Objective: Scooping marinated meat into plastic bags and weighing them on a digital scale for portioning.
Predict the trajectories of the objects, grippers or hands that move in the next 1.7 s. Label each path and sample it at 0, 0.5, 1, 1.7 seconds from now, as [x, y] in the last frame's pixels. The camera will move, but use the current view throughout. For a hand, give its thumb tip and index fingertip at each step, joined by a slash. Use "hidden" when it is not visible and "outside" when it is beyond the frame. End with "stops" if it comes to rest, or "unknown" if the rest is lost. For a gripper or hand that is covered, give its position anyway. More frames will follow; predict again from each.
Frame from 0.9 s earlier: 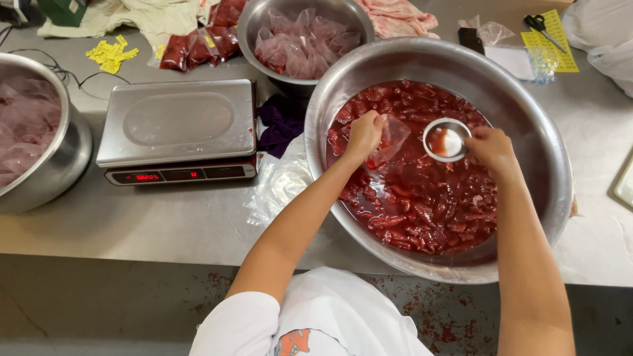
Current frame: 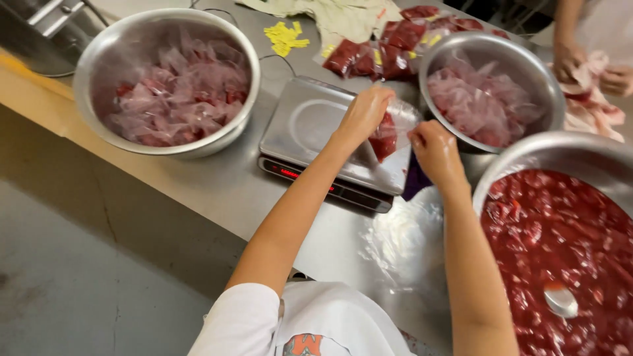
small clear plastic bag of meat: [388, 134] [370, 133] [368, 133] [351, 119]
left hand: [388, 103]/[395, 103] [362, 121]/[360, 115] [360, 118]/[347, 122] [281, 80]/[286, 77]
right hand: [411, 139]/[414, 139] [383, 144]/[413, 108] [372, 140]/[399, 99] [354, 109]/[354, 105]

